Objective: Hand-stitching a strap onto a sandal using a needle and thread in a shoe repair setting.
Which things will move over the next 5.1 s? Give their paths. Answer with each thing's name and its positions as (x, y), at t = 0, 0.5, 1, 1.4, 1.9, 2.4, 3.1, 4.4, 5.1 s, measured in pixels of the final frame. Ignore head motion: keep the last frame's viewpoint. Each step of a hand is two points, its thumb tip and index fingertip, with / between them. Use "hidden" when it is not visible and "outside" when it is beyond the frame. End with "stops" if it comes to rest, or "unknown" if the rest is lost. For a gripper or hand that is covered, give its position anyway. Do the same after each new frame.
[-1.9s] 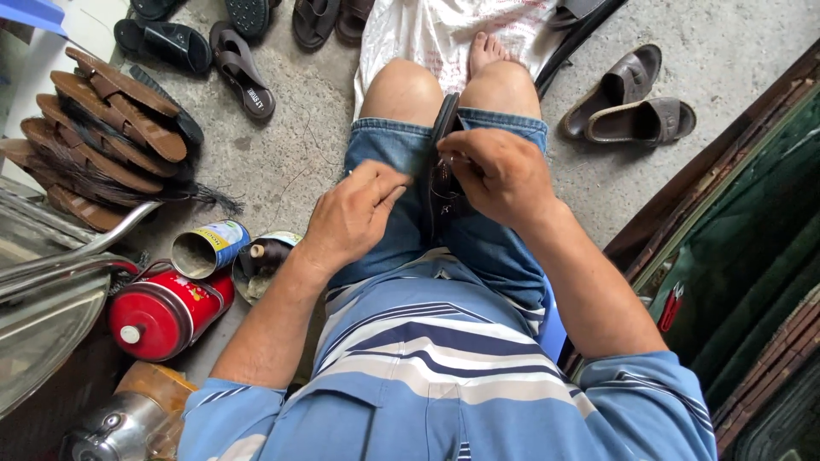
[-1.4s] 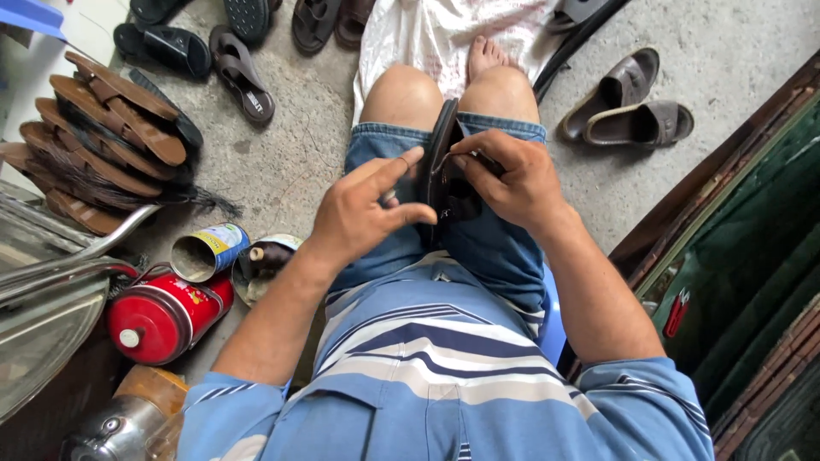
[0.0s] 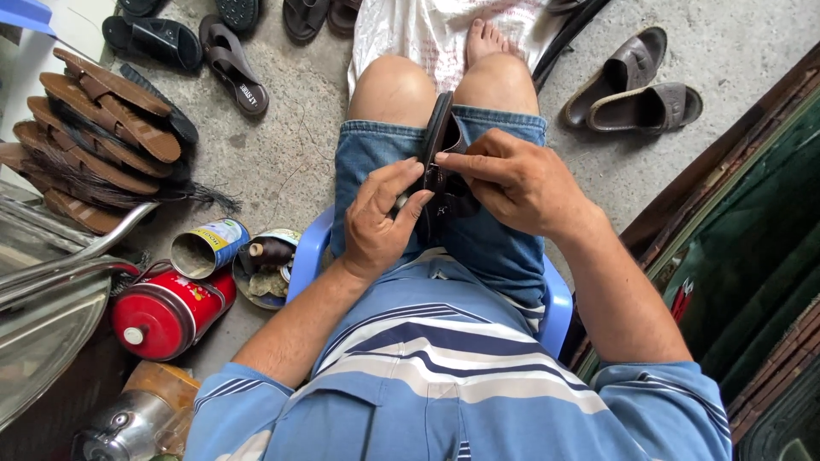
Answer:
stitching awl with pale handle: (402, 201) (410, 198) (372, 199) (376, 191) (380, 180) (385, 169) hidden hidden (341, 143)
thin dark thread: hidden hidden (425, 163) (430, 163) (436, 164) (442, 164) (444, 156) hidden (437, 167)
left hand: (430, 194)/(420, 168) (441, 196)/(439, 173) (384, 200)/(389, 196) (415, 179)/(424, 143) (455, 181)/(461, 150) (429, 191)/(431, 184) (398, 180)/(407, 170) (413, 186)/(415, 150) (404, 176)/(395, 137)
right hand: (472, 177)/(439, 158) (473, 174)/(447, 163) (460, 180)/(441, 166) (456, 181)/(434, 162) (531, 183)/(497, 150) (448, 178)/(454, 173) (468, 165)/(455, 152) (453, 150)/(442, 143) (470, 172)/(437, 155)

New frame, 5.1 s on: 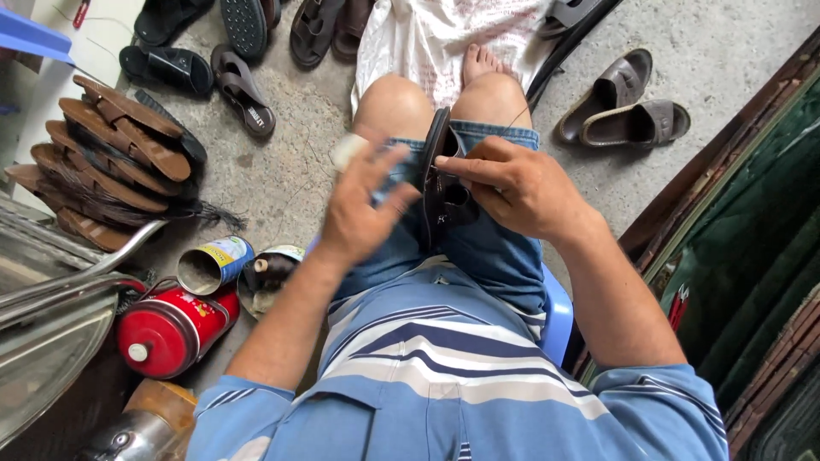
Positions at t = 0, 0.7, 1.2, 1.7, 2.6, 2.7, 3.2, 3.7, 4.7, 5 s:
stitching awl with pale handle: (348, 152) (405, 197) (393, 198) (394, 190) (397, 175) (387, 171) (386, 176) hidden hidden hidden
thin dark thread: (438, 173) (504, 126) (426, 160) (505, 118) (471, 152) (467, 156) (449, 173) (438, 161) (435, 169) (435, 161)
left hand: (407, 183)/(398, 147) (438, 195)/(437, 169) (391, 179)/(399, 174) (403, 182)/(444, 145) (421, 171)/(425, 164) (426, 184)/(428, 178) (421, 187)/(428, 181) (395, 181)/(404, 165) (333, 138)/(352, 137) (398, 165)/(400, 137)
right hand: (469, 177)/(438, 161) (462, 174)/(439, 158) (455, 176)/(439, 160) (465, 184)/(440, 161) (434, 175)/(431, 180) (444, 173)/(442, 168) (499, 188)/(505, 200) (467, 161)/(453, 148) (465, 177)/(458, 133) (473, 165)/(445, 150)

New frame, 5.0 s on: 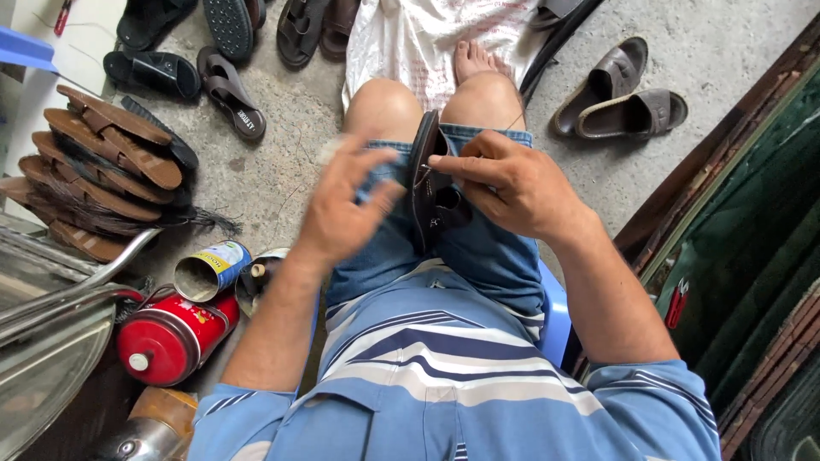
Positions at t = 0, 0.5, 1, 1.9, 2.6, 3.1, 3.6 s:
stitching awl with pale handle: hidden hidden hidden hidden (392, 191) (371, 190) (326, 188)
thin dark thread: (424, 173) (511, 123) (422, 161) (469, 138) (427, 174) (462, 146) (497, 118)
left hand: (387, 177)/(388, 148) (425, 196)/(424, 170) (382, 193)/(382, 184) (420, 179)/(434, 152) (418, 189)/(420, 183) (389, 189)/(398, 159) (312, 208)/(334, 230)
right hand: (464, 176)/(434, 162) (462, 179)/(431, 161) (455, 178)/(435, 165) (528, 176)/(490, 142) (444, 166)/(446, 165) (656, 77)/(652, 73) (446, 156)/(440, 150)

